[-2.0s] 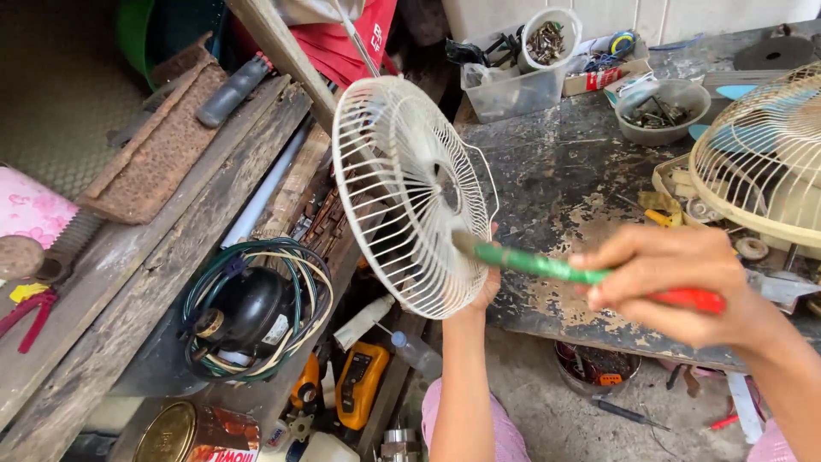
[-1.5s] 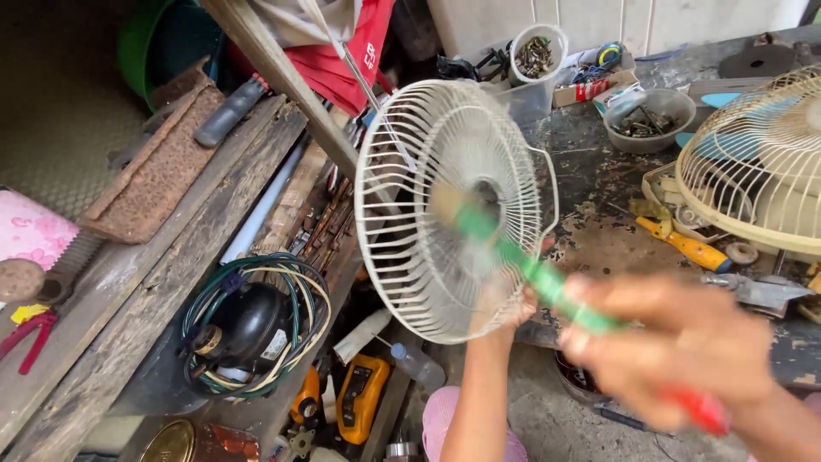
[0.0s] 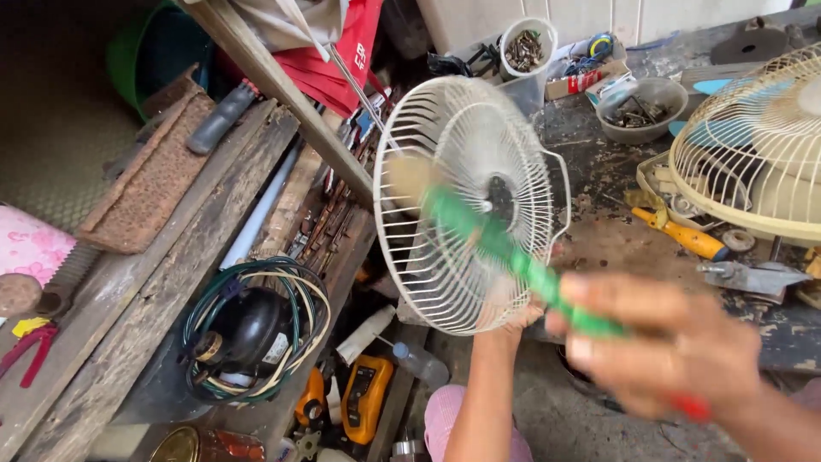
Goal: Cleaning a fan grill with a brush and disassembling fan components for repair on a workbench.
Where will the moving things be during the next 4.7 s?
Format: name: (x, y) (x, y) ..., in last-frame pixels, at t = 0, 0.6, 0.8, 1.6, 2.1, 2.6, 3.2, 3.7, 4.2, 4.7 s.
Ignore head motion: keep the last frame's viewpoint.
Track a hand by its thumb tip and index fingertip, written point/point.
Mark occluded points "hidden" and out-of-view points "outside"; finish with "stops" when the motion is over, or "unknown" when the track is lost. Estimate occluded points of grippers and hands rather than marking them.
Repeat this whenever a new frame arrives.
green paintbrush with red tip: (532, 276) (742, 307) outside outside hidden hidden hidden hidden hidden hidden
white rear fan grill: (471, 205) (413, 197) (452, 181) (532, 193) (546, 207) (556, 209) (551, 228) stops
cream front fan grill with center cap: (763, 144) (763, 144) (763, 144) (763, 144) outside outside (569, 173) (567, 205) (569, 207) (557, 212)
left hand: (501, 255)/(560, 250) (504, 242)/(509, 232) (499, 242)/(501, 232) (481, 260)/(479, 244) (470, 255)/(473, 241) (476, 252)/(476, 244) (456, 244)/(467, 242) (456, 240)/(476, 240) stops
right hand: (596, 351)/(582, 337) outside (623, 241)/(649, 214) outside outside outside (705, 142)/(691, 128) (679, 170)/(657, 157) (687, 176)/(676, 164) (670, 185)/(653, 173)

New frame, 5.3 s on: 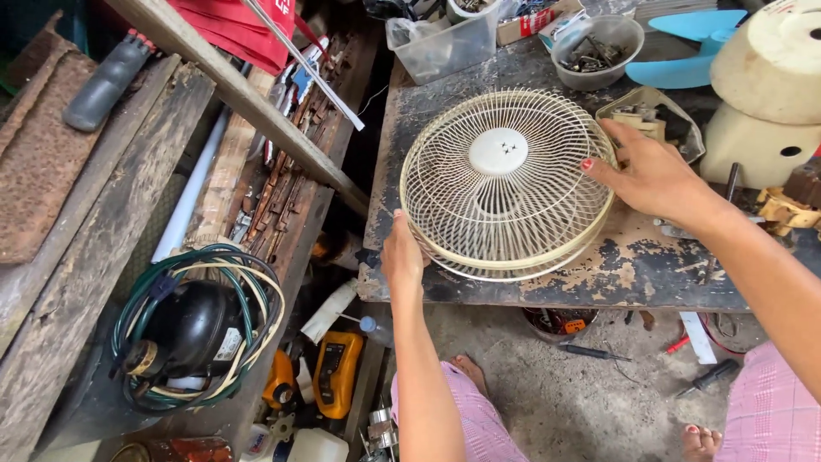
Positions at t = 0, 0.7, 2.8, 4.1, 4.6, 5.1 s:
cream fan base: (774, 62) (774, 62) outside outside outside outside
left hand: (395, 214)/(412, 228) (421, 208)/(393, 204) (420, 218)/(377, 217) (405, 224)/(379, 215) stops
right hand: (582, 166)/(600, 118) (571, 174)/(561, 138) outside outside outside outside

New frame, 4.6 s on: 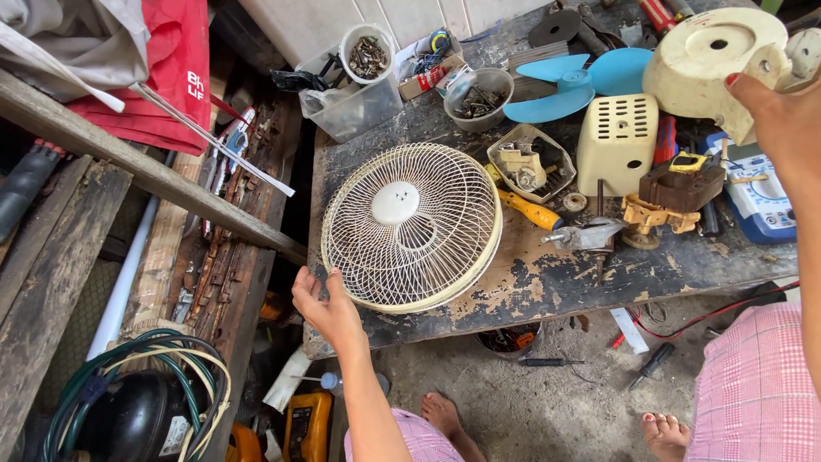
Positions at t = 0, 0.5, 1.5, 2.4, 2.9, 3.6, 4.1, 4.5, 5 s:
cream fan base: (721, 67) (723, 73) (700, 71) stops
cream vented motor cover: (617, 144) (617, 144) (617, 144) (611, 140) (608, 136) (622, 123) (621, 116) (460, 217) (389, 237)
left hand: (331, 272)/(307, 268) (333, 272)/(308, 267) (336, 272)/(306, 268) (328, 274)/(303, 267) (327, 275)/(303, 270) (333, 271)/(307, 265) (339, 267)/(304, 259) (440, 262)/(430, 204) (386, 219)/(389, 173)
right hand: (730, 70)/(769, 64) (744, 65)/(790, 97) (526, 172)/(529, 156) (576, 142)/(633, 93) (583, 137)/(632, 82) (634, 93)/(655, 69) (661, 64)/(652, 81) (503, 187)/(490, 202) (625, 113)/(617, 109)

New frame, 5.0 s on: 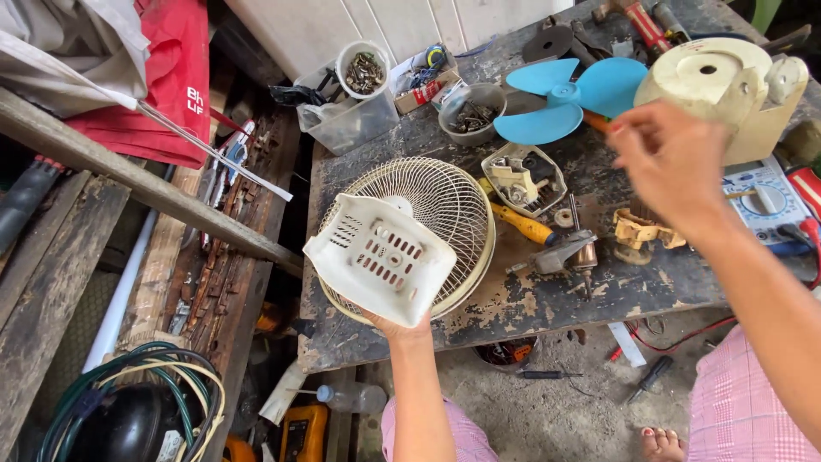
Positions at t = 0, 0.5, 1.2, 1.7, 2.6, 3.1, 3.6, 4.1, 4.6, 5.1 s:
cream vented motor cover: (381, 259) (385, 199) (386, 217) (393, 218) (393, 220) (379, 219) (379, 218) (384, 218) (506, 192) (543, 172)
small cream plastic gearbox: (514, 181) (511, 180) (534, 145) (549, 134) (585, 159) (576, 168) (577, 187) hidden hidden hidden
left hand: (377, 243)/(382, 194) (345, 233)/(364, 189) (341, 261)/(353, 207) (346, 262)/(361, 213) (347, 263)/(362, 212) (338, 263)/(353, 216) (338, 262)/(354, 214) (344, 262)/(351, 210) (497, 235)/(436, 202) (473, 231)/(415, 193)
right hand: (617, 137)/(609, 133) (515, 191)/(547, 196) (563, 148)/(551, 151) (577, 137)/(571, 146) (608, 144)/(620, 158) (606, 156)/(608, 162) (571, 167)/(593, 172) (553, 158)/(578, 183) (539, 230)/(515, 145) (548, 192)/(559, 131)

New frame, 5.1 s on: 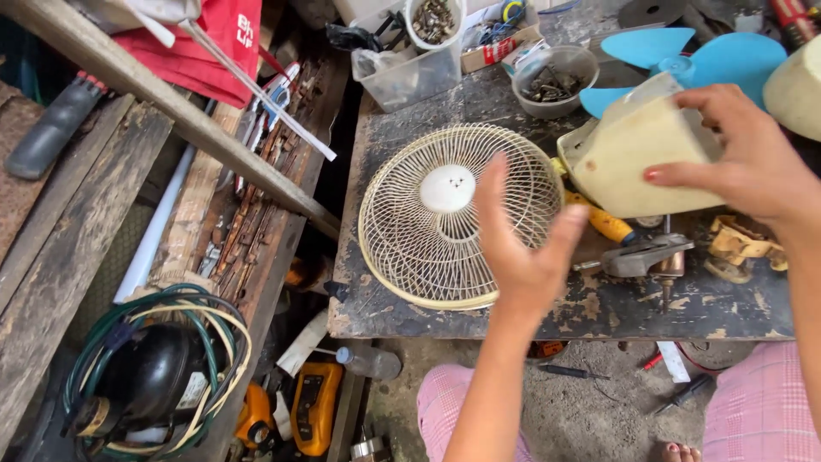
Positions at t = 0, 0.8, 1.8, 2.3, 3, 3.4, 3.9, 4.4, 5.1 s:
white rear fan grill: (459, 225) (459, 225) (459, 225) (459, 225) (459, 225) (459, 225) (459, 225) (459, 225) (475, 242)
cream front fan grill with center cap: (459, 213) (459, 213) (453, 213) (452, 213) (461, 135) (453, 142) (453, 232) (464, 229) (468, 226)
blue fan blade: (675, 71) (673, 72) (671, 94) (670, 110) (521, 319) (460, 235) stops
left hand: (578, 207)/(503, 155) (441, 202)/(418, 174) (499, 294)/(493, 236) (491, 307)/(495, 248) (439, 178)/(441, 123) (449, 193)/(421, 117) (484, 317)/(479, 279) (414, 311)/(372, 306) (436, 309)/(394, 297)
right hand: (648, 175)/(673, 104) (681, 78)/(669, 46) unknown

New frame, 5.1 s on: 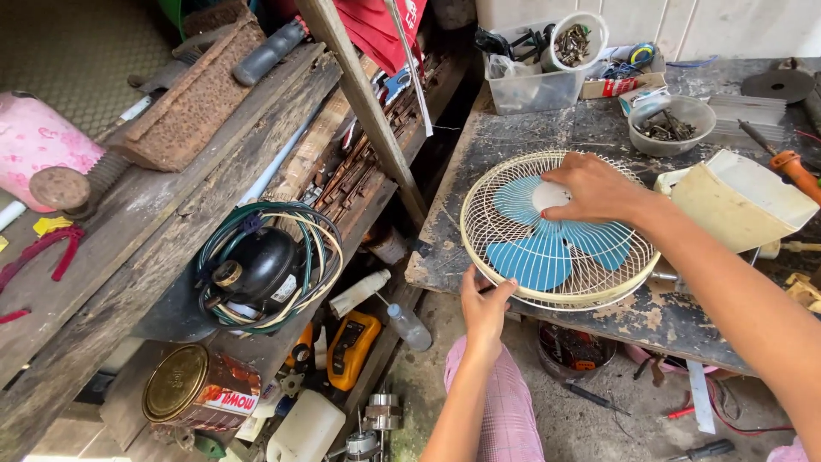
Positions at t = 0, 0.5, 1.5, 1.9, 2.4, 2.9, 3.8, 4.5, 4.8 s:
white rear fan grill: (559, 241) (559, 241) (562, 236) (551, 229) (534, 210) (557, 204) (568, 203) (565, 209) (561, 211)
cream front fan grill with center cap: (559, 225) (559, 227) (560, 223) (551, 219) (532, 200) (555, 197) (561, 199) (554, 207) (553, 210)
cream vented motor cover: (741, 201) (741, 201) (741, 201) (741, 201) (741, 201) (741, 201) (741, 201) (741, 201) (727, 192)
blue fan blade: (549, 234) (549, 234) (554, 229) (542, 225) (526, 204) (546, 204) (548, 206) (546, 211) (544, 213)
left hand: (515, 283)/(473, 267) (520, 287)/(473, 264) (493, 212)/(442, 217) (491, 209)/(452, 211) (480, 208)/(441, 207) (484, 200)/(466, 183) (478, 193)/(459, 190) (495, 196)/(466, 190) (490, 198)/(477, 189)
right hand: (544, 217)/(543, 187) (547, 223)/(547, 193) (633, 285)/(624, 291) (595, 256)/(601, 272) (592, 239)/(608, 240) (652, 234)/(664, 205) (669, 218)/(666, 192) (796, 237)/(802, 221) (757, 219)/(771, 204)

